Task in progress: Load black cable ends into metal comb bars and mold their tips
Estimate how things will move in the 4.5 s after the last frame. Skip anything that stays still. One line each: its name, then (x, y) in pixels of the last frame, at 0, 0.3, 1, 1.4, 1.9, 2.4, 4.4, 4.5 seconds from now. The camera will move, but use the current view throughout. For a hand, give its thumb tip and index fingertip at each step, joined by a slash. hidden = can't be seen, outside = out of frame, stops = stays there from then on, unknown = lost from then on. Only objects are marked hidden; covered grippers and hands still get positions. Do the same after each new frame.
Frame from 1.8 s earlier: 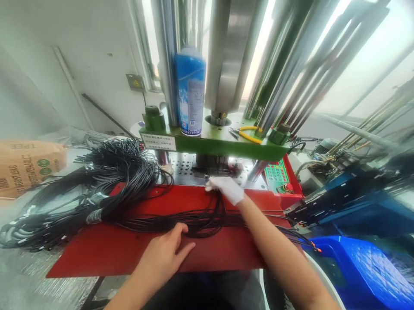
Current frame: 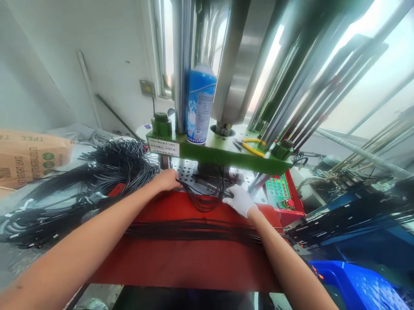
metal comb bar: (212, 187) (227, 212) (209, 212) (213, 213) (216, 211) stops
bunch of black cables with orange tips: (204, 231) (204, 231) (204, 231) (197, 237) (212, 228) (184, 231) (340, 280) (342, 275)
bunch of black cables with molded tips: (206, 202) (204, 192) (229, 191) stops
left hand: (184, 188)/(177, 188) (187, 185)/(179, 188) (174, 227)/(174, 218) (170, 238)/(163, 239) (178, 220)/(169, 228) (177, 219)/(170, 227) unknown
right hand: (225, 201)/(227, 197) (240, 221)/(237, 214) (224, 219)/(228, 214) (235, 224)/(240, 210) (193, 249)/(184, 242) (196, 218)/(189, 226) (295, 240)/(270, 239) (271, 246)/(247, 247)

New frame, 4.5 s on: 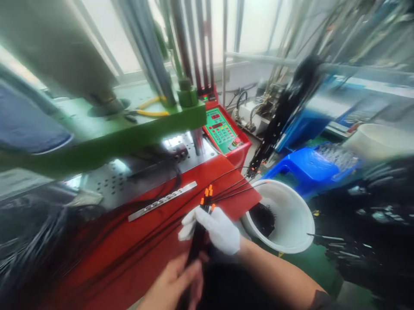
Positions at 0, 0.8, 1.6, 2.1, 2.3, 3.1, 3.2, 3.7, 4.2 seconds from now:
metal comb bar: (163, 201) (163, 201) (156, 211) (163, 221) (158, 200) (158, 197) (158, 198) (159, 198) (151, 197)
bunch of black cables with orange tips: (199, 232) (170, 245) (134, 244) (134, 244) (137, 245) (158, 242) (159, 242) (157, 240) (149, 242)
right hand: (201, 208)/(185, 223) (168, 238)/(162, 215) (175, 206)/(180, 200) (179, 214)/(177, 213) (173, 216)/(174, 215) (162, 206)/(159, 193) (163, 207)/(159, 193) (167, 210)/(164, 194) (161, 211)/(155, 195)

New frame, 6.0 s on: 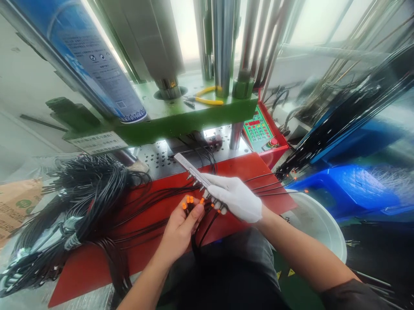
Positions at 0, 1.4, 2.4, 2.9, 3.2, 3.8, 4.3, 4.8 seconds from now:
metal comb bar: (199, 177) (203, 182) (200, 185) (199, 185) (198, 187) (207, 184) (199, 190) (198, 189)
bunch of black cables with orange tips: (197, 215) (200, 226) (203, 225) (203, 224) (203, 225) (207, 228) (202, 228) (201, 227)
left hand: (202, 204)/(200, 210) (193, 200)/(198, 200) (200, 204)/(205, 206) (199, 207)/(202, 204) (201, 206)/(203, 205) (181, 201)/(189, 202) (195, 207)/(200, 210) (193, 207)/(198, 208)
right hand: (209, 188)/(199, 175) (213, 205)/(203, 193) (208, 206)/(200, 195) (206, 209)/(197, 193) (207, 211)/(197, 191) (213, 206)/(207, 193) (209, 214)/(200, 201) (210, 213)/(200, 200)

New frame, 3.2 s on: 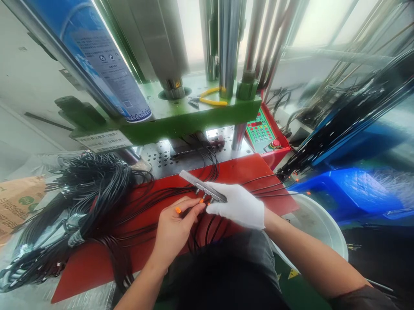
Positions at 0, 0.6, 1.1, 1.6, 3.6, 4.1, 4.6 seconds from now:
metal comb bar: (203, 186) (212, 182) (206, 188) (206, 186) (208, 182) (217, 184) (217, 184)
bunch of black cables with orange tips: (207, 224) (211, 226) (207, 225) (207, 224) (203, 192) (213, 199) (213, 199)
bunch of black cables with molded tips: (212, 158) (212, 158) (212, 158) (212, 158) (178, 151) (167, 153) (188, 159)
left hand: (204, 206)/(205, 205) (185, 200)/(191, 201) (198, 206)/(202, 209) (196, 206)/(201, 207) (177, 123)/(181, 121) (182, 175)/(185, 175) (185, 202)/(198, 188)
right hand: (210, 210)/(200, 190) (216, 205)/(209, 193) (212, 214)/(204, 200) (213, 213)/(203, 200) (208, 180)/(212, 183) unknown

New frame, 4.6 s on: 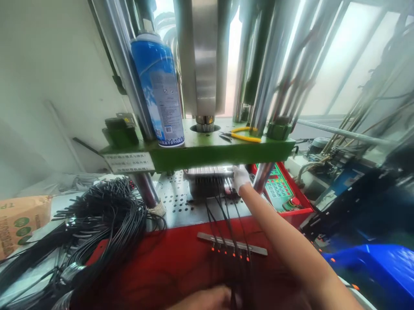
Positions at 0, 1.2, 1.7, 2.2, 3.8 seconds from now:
metal comb bar: (211, 173) (229, 243) (237, 240) (244, 247) (276, 226)
bunch of black cables with molded tips: (228, 224) (268, 309) (261, 302) outside (277, 266)
left hand: (226, 284)/(231, 259) (222, 232)/(234, 227) (218, 230)/(235, 226) (214, 234)/(234, 231) (266, 284)/(278, 286)
right hand: (224, 170)/(228, 176) outside unknown

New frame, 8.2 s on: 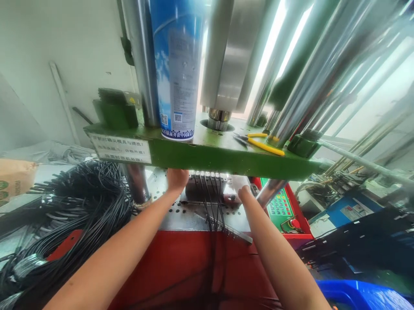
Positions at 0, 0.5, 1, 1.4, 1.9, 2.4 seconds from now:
bunch of black cables with orange tips: (215, 211) (216, 229) (216, 226) (214, 227) (212, 224) (211, 221)
left hand: (194, 167)/(195, 167) (226, 191)/(222, 185) (221, 186)/(218, 182) (218, 186)/(215, 181) (214, 183)/(210, 180) (207, 184)/(203, 181)
right hand: (225, 178)/(226, 176) (235, 212)/(232, 213) (232, 214)/(230, 216) stops

